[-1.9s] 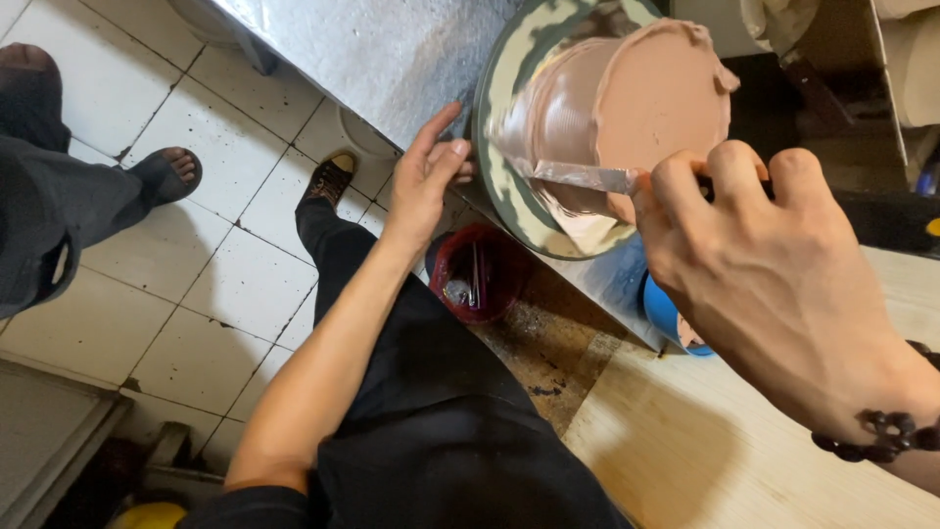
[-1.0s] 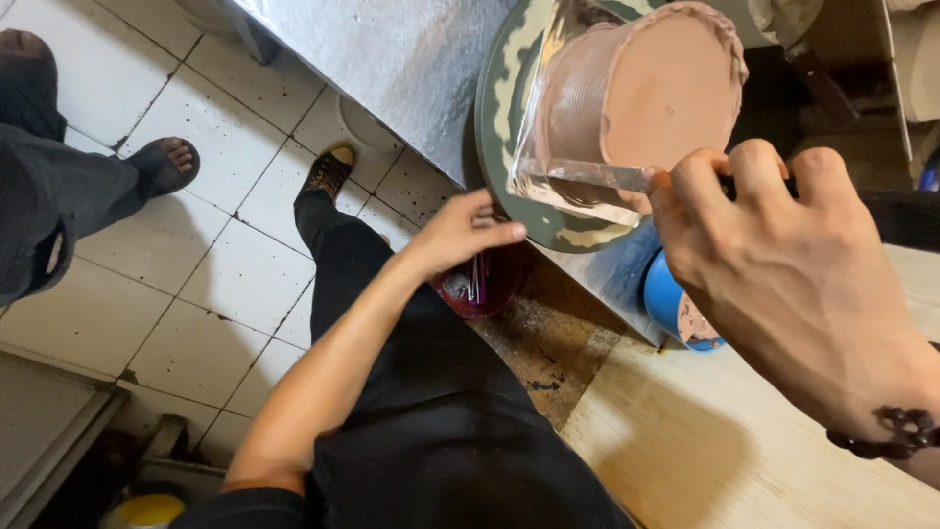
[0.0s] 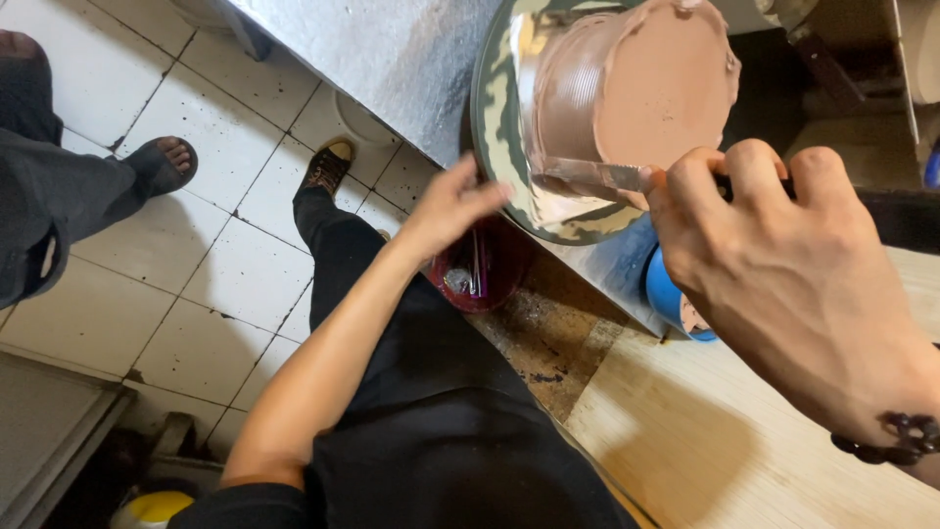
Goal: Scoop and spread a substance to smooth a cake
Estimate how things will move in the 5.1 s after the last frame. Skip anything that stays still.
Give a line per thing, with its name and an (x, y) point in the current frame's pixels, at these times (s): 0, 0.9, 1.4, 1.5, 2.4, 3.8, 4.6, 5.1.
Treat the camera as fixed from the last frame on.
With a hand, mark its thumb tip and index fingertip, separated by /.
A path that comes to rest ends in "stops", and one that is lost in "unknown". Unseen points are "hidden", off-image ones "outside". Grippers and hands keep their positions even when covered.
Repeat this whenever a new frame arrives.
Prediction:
metal icing spatula with black handle: (690, 182) (696, 191) (702, 199) (706, 201) (686, 373) (680, 328) (644, 326) (643, 302)
chocolate-frosted cake on foil board: (637, 100) (641, 100) (646, 101) (649, 106) (668, 113) (668, 113) (644, 106) (640, 102)
round green turntable with worn paint: (593, 113) (595, 113) (593, 114) (595, 114) (611, 106) (611, 106) (597, 108) (593, 108)
left hand: (505, 183)/(504, 148) (467, 123)/(462, 82) (495, 156)/(490, 114) (476, 127)/(467, 87) (434, 150)/(451, 149) (475, 211)/(468, 204) (474, 154)/(468, 145) (456, 161)/(457, 146)
right hand: (715, 193)/(724, 194) (690, 198)/(714, 196) (729, 206)/(730, 215) (738, 215)/(734, 214) (677, 387)/(692, 363) (626, 365)/(681, 349) (654, 362)/(654, 351) (647, 311)/(644, 303)

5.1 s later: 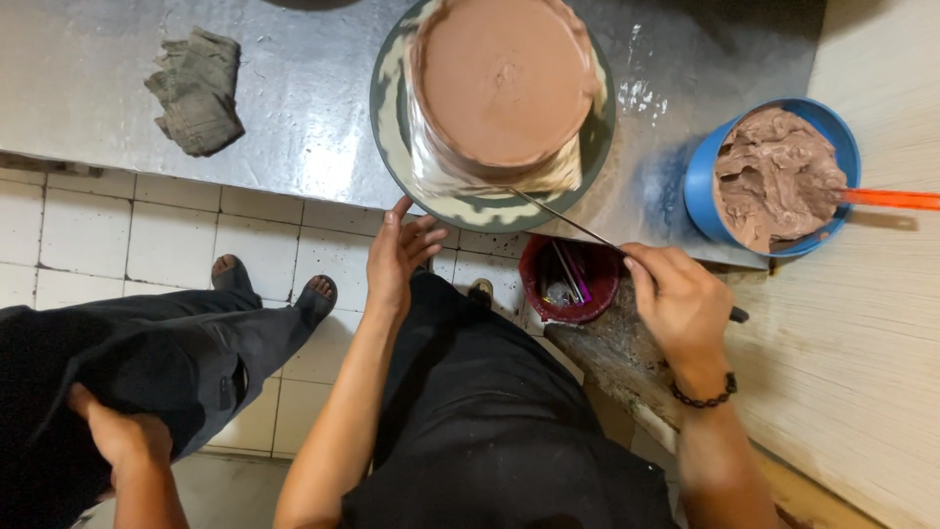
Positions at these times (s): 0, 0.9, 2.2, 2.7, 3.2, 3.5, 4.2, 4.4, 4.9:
metal icing spatula with black handle: (620, 250) (618, 240) (625, 238) (630, 243) (732, 314) (770, 351) (733, 312) (720, 346) (632, 199)
chocolate-frosted cake on foil board: (501, 88) (507, 91) (503, 90) (505, 92) (480, 76) (480, 76) (480, 76) (486, 82) (490, 88)
round green turntable with worn paint: (492, 110) (494, 113) (492, 112) (493, 112) (471, 100) (471, 100) (471, 100) (479, 108) (483, 110)
left hand: (387, 215)/(408, 199) (440, 230)/(446, 214) (394, 199)/(396, 181) (392, 208)/(387, 185) (387, 199)/(381, 173) (380, 196)/(377, 170) (401, 212)/(411, 194) (437, 218)/(435, 223) (395, 180)/(389, 162)
right hand: (628, 257)/(623, 250) (624, 245)/(619, 240) (627, 241)/(624, 236) (633, 245)/(631, 240) (738, 332)/(729, 326) (762, 378)/(756, 370) (711, 368)/(739, 336) (711, 405)/(727, 367) (646, 235)/(652, 212)

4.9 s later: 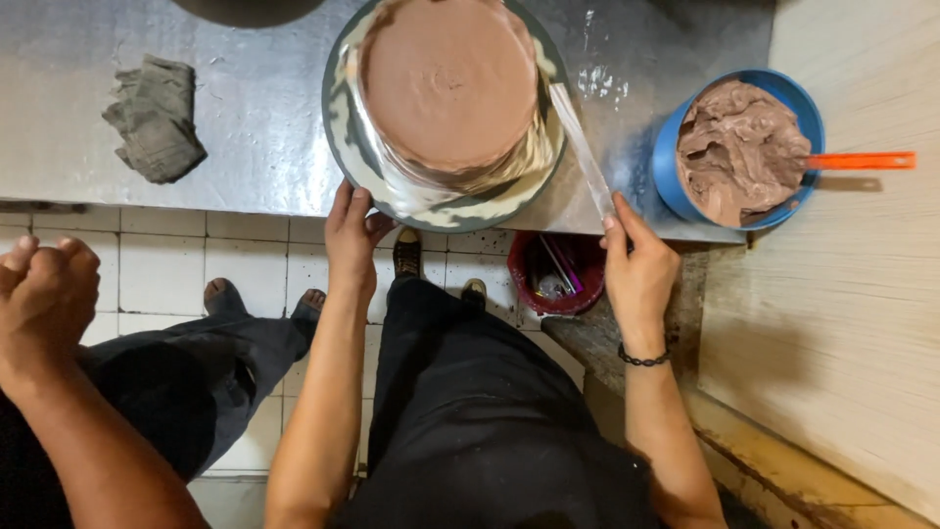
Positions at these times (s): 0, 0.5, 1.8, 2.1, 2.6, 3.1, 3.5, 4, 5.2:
metal icing spatula with black handle: (596, 185) (582, 172) (548, 242) (546, 241) (538, 247) (539, 250) (694, 290) (626, 276) (517, 146)
chocolate-frosted cake on foil board: (446, 88) (443, 85) (457, 83) (458, 80) (451, 77) (451, 83) (454, 79) (456, 79) (466, 88)
left hand: (359, 188)/(353, 171) (348, 177)/(348, 163) (430, 222)/(435, 222) (381, 198)/(388, 196) (393, 206)/(396, 206) (443, 228)/(432, 215) (443, 226)/(425, 218) (360, 179)/(370, 184) (354, 175)/(368, 165)
right hand: (614, 221)/(618, 197) (595, 204)/(597, 179) (571, 280)/(569, 261) (567, 278)/(565, 260) (562, 282)/(559, 263) (561, 283)/(558, 265) (674, 319)/(700, 276) (618, 351)/(634, 309) (513, 235)/(518, 181)

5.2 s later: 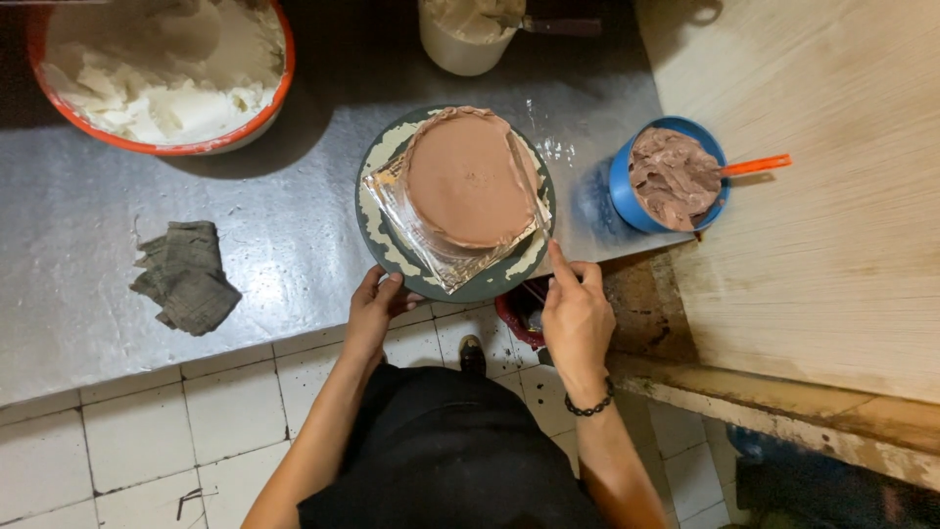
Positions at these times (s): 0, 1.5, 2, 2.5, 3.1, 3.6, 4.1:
metal icing spatula with black handle: (540, 220) (577, 223) (549, 214) (493, 260) (692, 275) (587, 241) (551, 223)
left hand: (398, 277)/(399, 265) (387, 272)/(381, 256) (390, 274)/(385, 258) (391, 274)/(387, 259) (403, 281)/(395, 268) (380, 263)/(375, 251) (386, 273)/(384, 262)
right hand: (557, 287)/(549, 245) (591, 284)/(588, 248) (565, 284)/(560, 245) (536, 318)/(526, 277) (678, 327)/(694, 303) (598, 310)/(601, 270) (565, 293)/(562, 252)

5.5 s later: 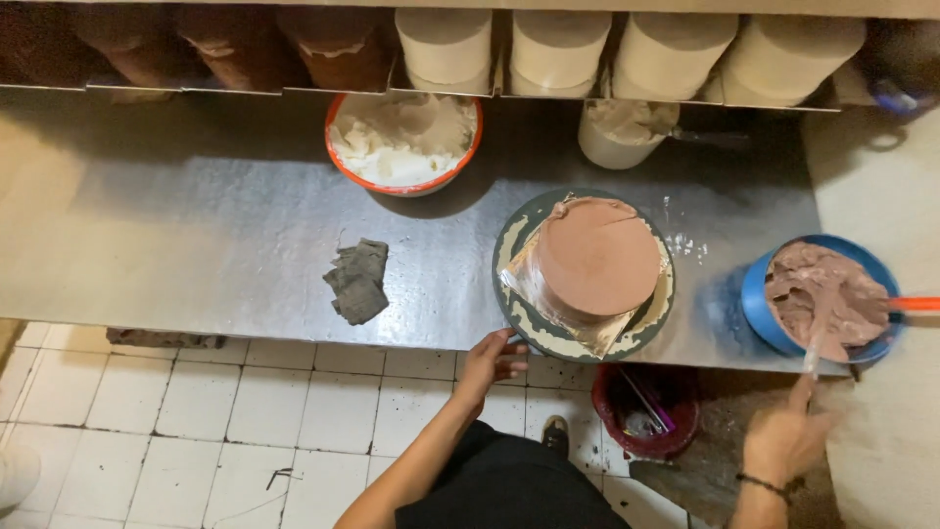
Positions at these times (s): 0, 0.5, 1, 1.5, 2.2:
metal icing spatula with black handle: (812, 357) (784, 406) (686, 308) (660, 302) (811, 404)
left hand: (504, 331)/(517, 330) (499, 303)/(503, 298) (510, 313)/(504, 298) (511, 315)/(507, 301) (507, 318)/(510, 313)
right hand: (776, 409)/(814, 374) (762, 477)/(791, 439) (683, 374)/(690, 335) (656, 367)/(663, 327) (793, 426)/(809, 407)

